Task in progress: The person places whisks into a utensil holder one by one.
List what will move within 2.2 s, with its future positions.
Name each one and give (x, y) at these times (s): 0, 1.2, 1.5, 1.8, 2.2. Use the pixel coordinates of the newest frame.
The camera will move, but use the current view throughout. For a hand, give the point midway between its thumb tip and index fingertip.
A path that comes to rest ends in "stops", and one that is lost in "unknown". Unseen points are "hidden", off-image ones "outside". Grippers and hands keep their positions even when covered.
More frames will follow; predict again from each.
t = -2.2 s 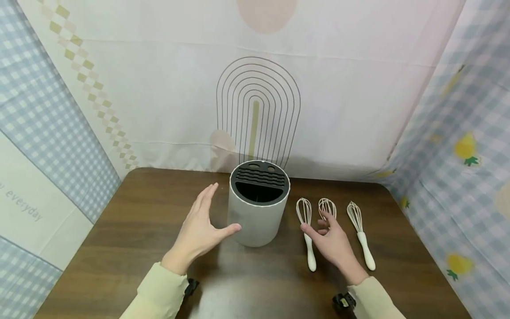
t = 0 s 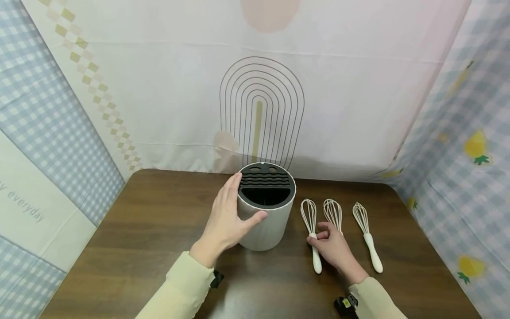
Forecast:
white balloon whisk: (312, 234) (321, 200) (329, 184) (331, 172) (320, 168)
right hand: (315, 231) (323, 199) (328, 185) (331, 174) (325, 166)

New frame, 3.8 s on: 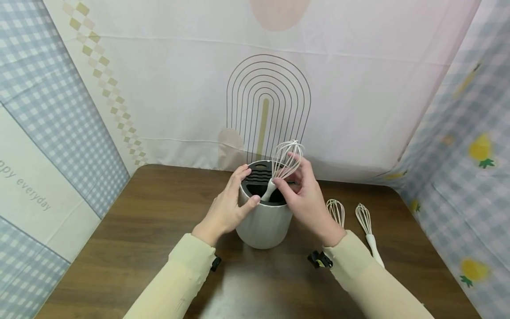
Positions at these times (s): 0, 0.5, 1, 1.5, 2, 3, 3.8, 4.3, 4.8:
white balloon whisk: (280, 173) (270, 180) (262, 184) stops
white balloon whisk: (340, 224) (340, 224) (340, 224) (340, 224) (340, 224) (340, 224) (340, 232) (346, 226) (346, 208)
right hand: (283, 168) (276, 173) (277, 176) (306, 183) (328, 202) (343, 222) (343, 230) (346, 228) (341, 210)

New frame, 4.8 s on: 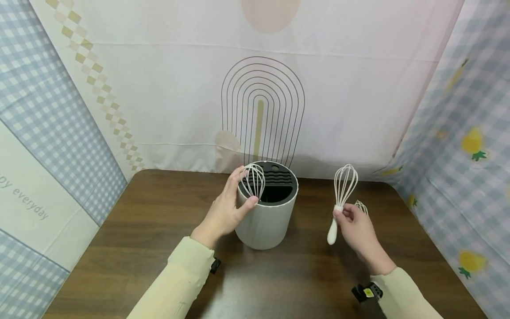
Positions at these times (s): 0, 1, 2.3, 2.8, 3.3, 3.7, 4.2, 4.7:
white balloon whisk: (340, 205) (335, 173) (305, 173) (299, 179) (294, 183) (281, 185) (272, 186) (272, 186)
right hand: (338, 207) (330, 178) (303, 171) (299, 175) (293, 179) (292, 180) (296, 180) (313, 185)

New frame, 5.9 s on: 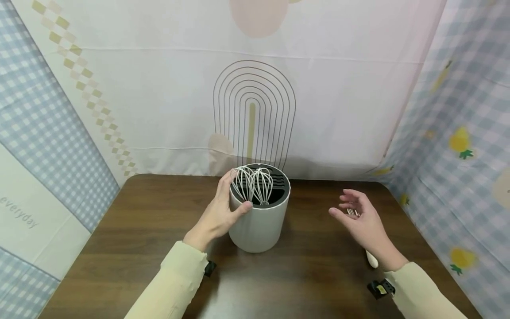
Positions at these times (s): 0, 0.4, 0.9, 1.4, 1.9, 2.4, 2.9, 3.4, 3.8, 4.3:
narrow white whisk: (363, 234) (363, 234) (363, 234) (363, 234) (363, 234) (359, 232) (357, 230) (343, 214) (328, 196) (321, 177)
right hand: (339, 200) (351, 204) (362, 210) (366, 215) (363, 224) (362, 231) (359, 232) (343, 218) (327, 204) (320, 188)

